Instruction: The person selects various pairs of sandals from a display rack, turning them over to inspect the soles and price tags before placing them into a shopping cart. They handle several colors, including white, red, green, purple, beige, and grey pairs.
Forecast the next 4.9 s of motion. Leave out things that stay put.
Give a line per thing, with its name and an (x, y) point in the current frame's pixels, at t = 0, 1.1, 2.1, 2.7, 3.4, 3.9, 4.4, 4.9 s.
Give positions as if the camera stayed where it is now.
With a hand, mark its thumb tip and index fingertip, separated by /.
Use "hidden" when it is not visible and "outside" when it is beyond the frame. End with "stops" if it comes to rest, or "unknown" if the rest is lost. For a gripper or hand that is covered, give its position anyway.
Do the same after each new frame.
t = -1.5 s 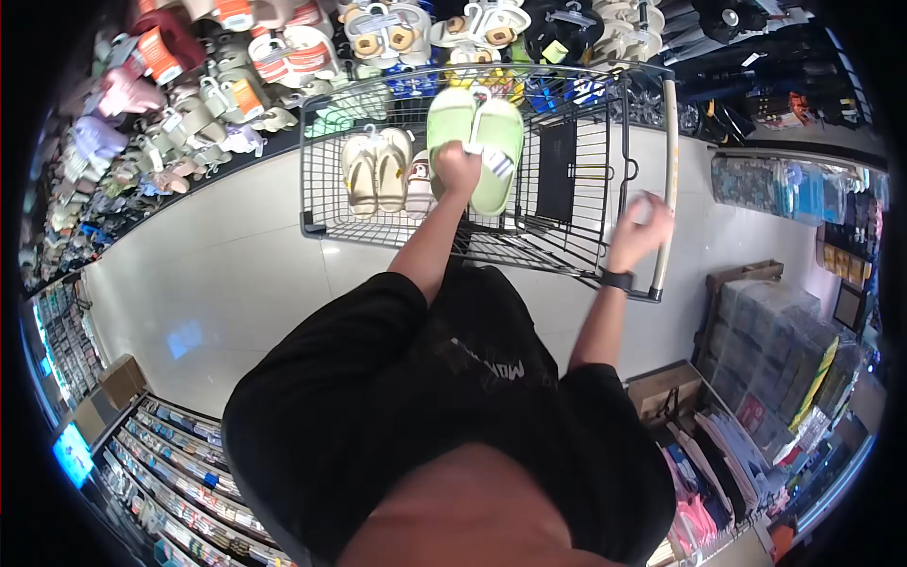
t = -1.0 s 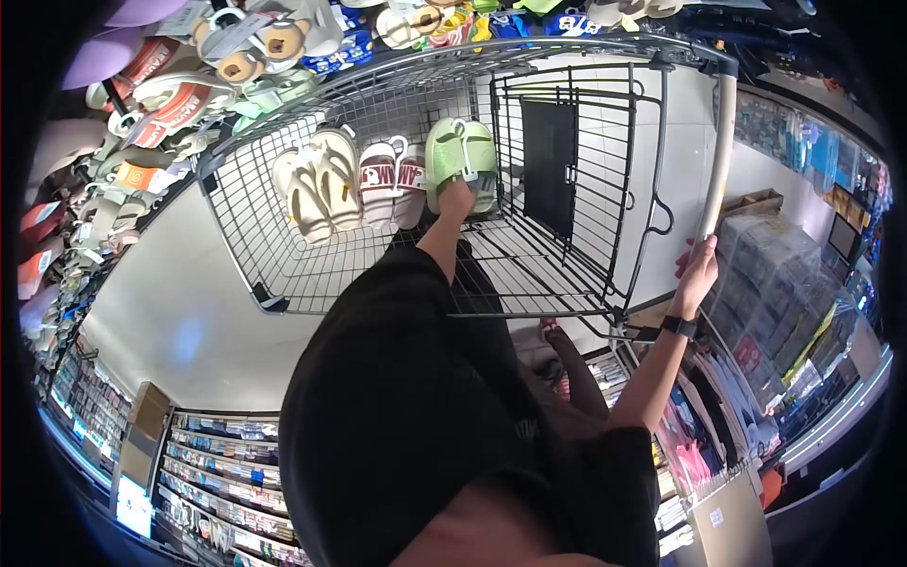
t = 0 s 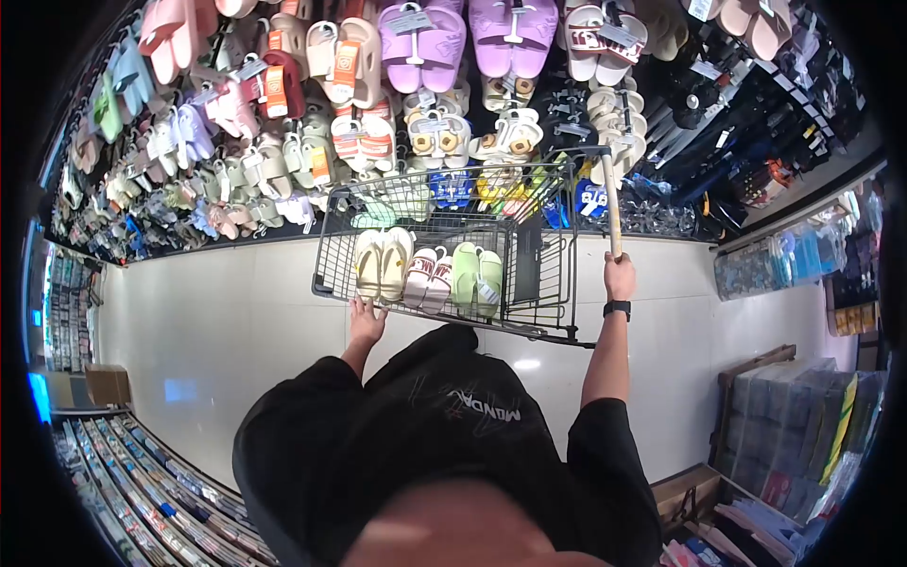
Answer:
black wire shopping cart: (461, 252) (447, 256) (447, 256) (447, 256) (447, 256) (425, 267) (419, 258) (406, 258)
bright purple slides: (421, 45) (415, 38) (389, 127) (295, 190) (332, 201) (348, 260) (348, 269) (348, 269)
left hand: (387, 310)/(368, 299) (424, 64)/(410, 56) (375, 130)/(387, 133) (289, 207)/(302, 206) (310, 198)/(314, 202) (327, 262)/(322, 257) (281, 130)/(283, 129) (332, 98)/(326, 86)
right hand: (609, 252)/(616, 261) (404, 9)/(411, 7) (428, 211)/(436, 202) (308, 295)/(305, 281) (302, 263)/(297, 247) (333, 311)/(340, 299) (326, 297)/(336, 300) (300, 121)/(305, 120)

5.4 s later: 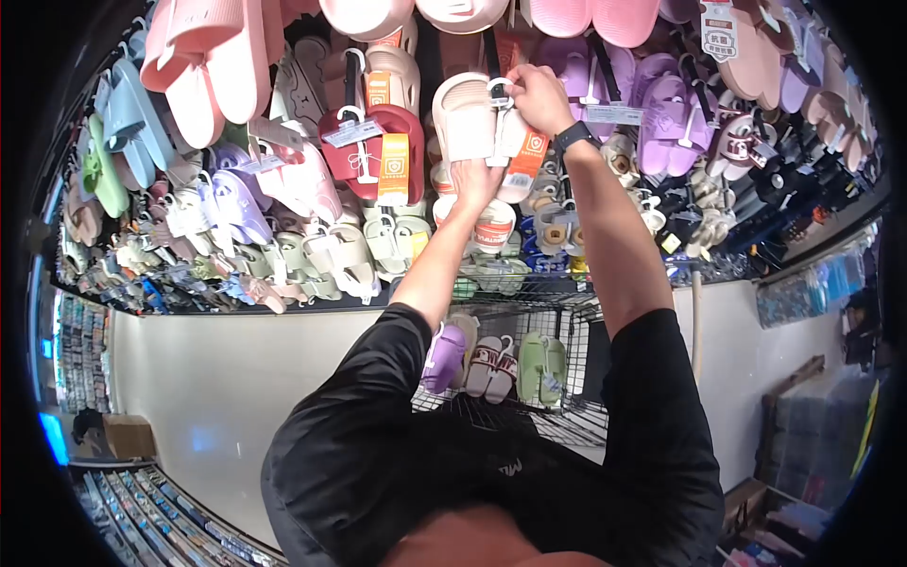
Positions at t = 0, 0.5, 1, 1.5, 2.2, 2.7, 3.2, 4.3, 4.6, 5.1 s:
beige slides with orange tag: (489, 130) (506, 225) (398, 316) (310, 363) (408, 372) (466, 383) (514, 350) (498, 363) stops
dark red slides with orange tag: (374, 153) (374, 153) (374, 153) (374, 153) (374, 153) (374, 153) (374, 153) (374, 153) (372, 145) (409, 207)
left hand: (502, 151)/(488, 139) (505, 225)/(492, 220) (400, 340)/(390, 323) (277, 370)/(282, 353) (382, 381)/(391, 356) (467, 395)/(470, 377) (507, 350)/(503, 349) (381, 195)/(359, 179) (381, 165)/(365, 152) (403, 209)/(392, 201)
right hand: (511, 83)/(511, 75) (569, 165)/(569, 161) (402, 382)/(399, 370) (359, 432)/(355, 435) (419, 435)/(421, 446) (521, 407)/(522, 413) (518, 379)/(516, 372) (390, 158)/(392, 154) (358, 107)/(367, 114) (400, 192)/(428, 159)

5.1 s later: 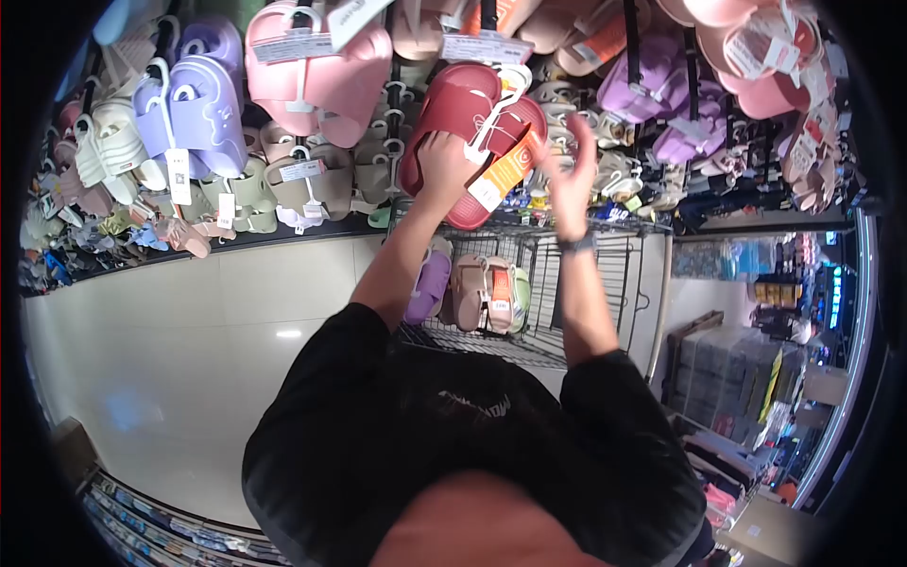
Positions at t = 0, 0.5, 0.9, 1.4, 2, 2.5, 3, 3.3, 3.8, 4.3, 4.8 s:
black wire shopping cart: (531, 291) (531, 291) (531, 291) (531, 291) (531, 291) (520, 297) (499, 293) (474, 304) (432, 303) (395, 292) (393, 286)
dark red slides with orange tag: (472, 145) (524, 241) (578, 256) (562, 275) (496, 292) (407, 311) stops
left hand: (482, 150)/(468, 136) (540, 261)/(535, 252) (635, 299)/(645, 285) (621, 319)/(619, 304) (533, 301)/(526, 300) (503, 334)/(492, 329) (449, 373)/(440, 372) (401, 376)/(387, 374) (343, 379)/(334, 379) (312, 374)/(295, 365) (309, 288)/(303, 277)
right hand: (538, 146)/(569, 118) (598, 261)/(621, 252) (633, 336)/(635, 322) (639, 337)/(638, 336) (611, 353)/(614, 349) (648, 321)/(654, 319) (643, 321)/(646, 326) (624, 338)/(627, 342) (588, 335)/(595, 336) (557, 326)/(558, 330) (559, 321)/(569, 314)

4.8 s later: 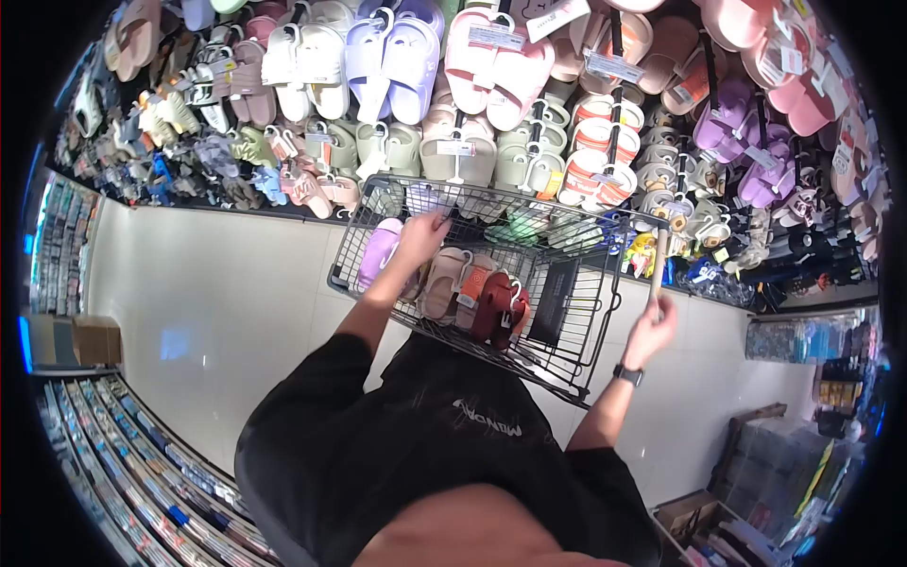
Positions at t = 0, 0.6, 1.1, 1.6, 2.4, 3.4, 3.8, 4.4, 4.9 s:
light pink slides: (497, 68) (502, 58) (495, 124) (472, 204) (409, 198) (383, 254) stops
lavender slides: (391, 64) (391, 64) (391, 64) (391, 64) (391, 64) (393, 63) (397, 68) (394, 112) (451, 158)
left hand: (445, 228)/(441, 220) (481, 75)/(473, 56) (487, 118)/(480, 111) (470, 222)/(461, 216) (406, 190)/(398, 189) (388, 100)/(379, 83) (382, 75)/(374, 70) (390, 123)/(386, 122) (437, 179)/(427, 184)
right hand: (652, 301)/(661, 298) (509, 23)/(526, 25) (554, 89)/(563, 84) (478, 255)/(494, 240) (392, 270)/(393, 264) (398, 14)/(409, 8) (425, 20)/(421, 20) (396, 173)/(401, 156) (448, 264)/(448, 249)

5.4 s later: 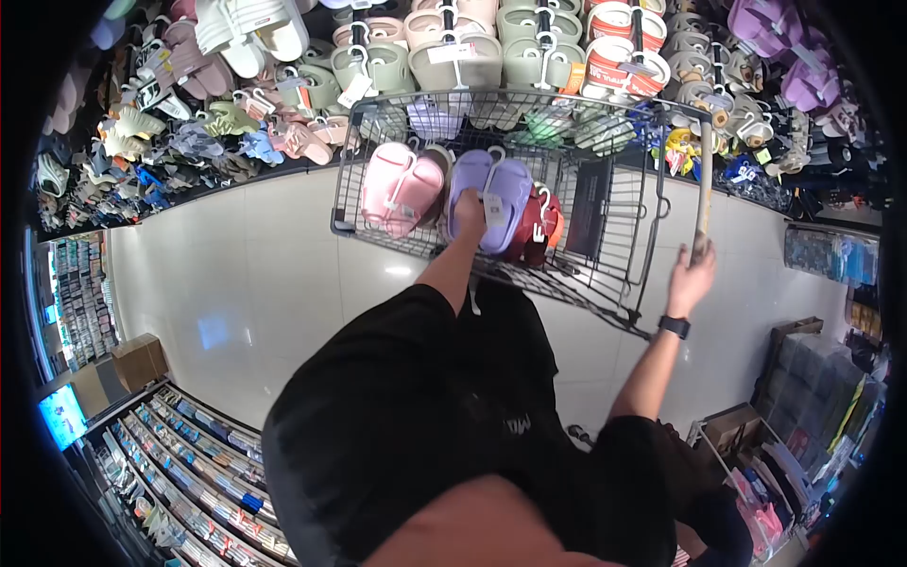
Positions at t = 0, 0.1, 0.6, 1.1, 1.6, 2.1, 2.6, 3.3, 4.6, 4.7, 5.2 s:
black wire shopping cart: (524, 198) (523, 203) (510, 192) (455, 203) (397, 199) (372, 191) stops
lavender slides: (489, 198) (482, 204) (462, 222) stops
white ribbed slides: (251, 31) (251, 31) (251, 31) (251, 31) (251, 31) (251, 31) (242, 14) (206, 52) (159, 92) (150, 100) (118, 237)
left hand: (482, 199)/(476, 198) (478, 210)/(472, 209) (401, 255)/(392, 262) (348, 270)/(341, 272) (291, 254)/(289, 255) (242, 66)/(227, 55) (236, 30)/(223, 22) (209, 50)/(199, 52) (170, 103)/(153, 96) (161, 114)/(144, 108) (142, 214)/(120, 215)
right hand: (689, 246)/(711, 241) (690, 233)/(700, 238) (681, 227)/(688, 239) (616, 237)/(626, 252) (531, 228)/(547, 244) (259, 33)/(272, 21) outside (226, 57)/(229, 42) (192, 131)/(205, 108) (192, 144)/(204, 127) (210, 301)/(213, 302)

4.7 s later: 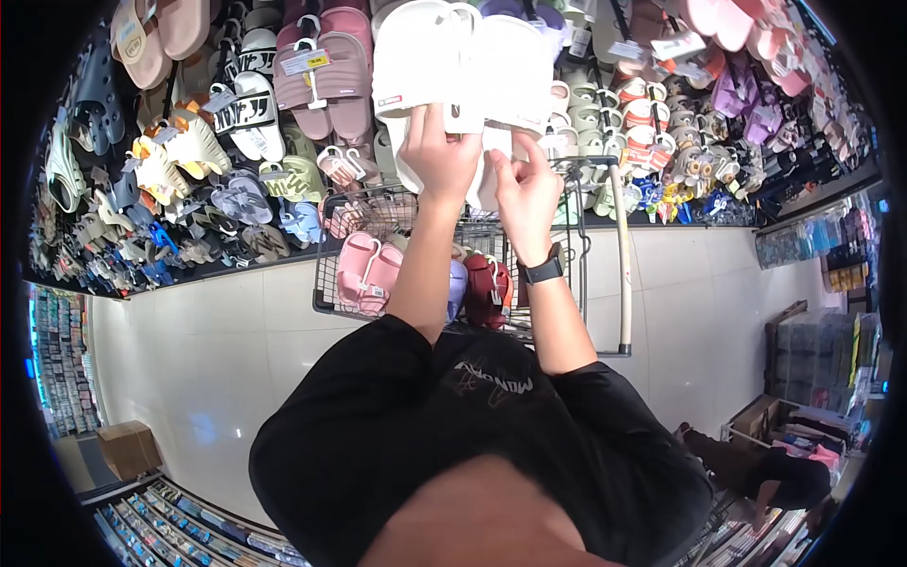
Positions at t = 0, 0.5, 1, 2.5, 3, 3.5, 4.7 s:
black wire shopping cart: (479, 255) (479, 255) (479, 255) (456, 270) (423, 276) (395, 273) (393, 272)
white ribbed slides: (462, 88) (560, 191) (566, 216) (433, 292) stops
mauve ribbed slides: (323, 82) (323, 82) (323, 82) (323, 82) (323, 82) (323, 82) (315, 166)
left hand: (468, 110)/(448, 90) (552, 189)/(543, 175) (549, 258)/(545, 252) (381, 333)/(377, 335) (348, 334)/(344, 340) (328, 315)/(323, 314) (307, 175)/(305, 161)
right hand: (496, 157)/(509, 147) (596, 285)/(598, 286) (546, 296)/(555, 293) (603, 266)/(616, 276) (565, 272)/(580, 276) (504, 231)/(517, 216) (347, 107)/(341, 114)

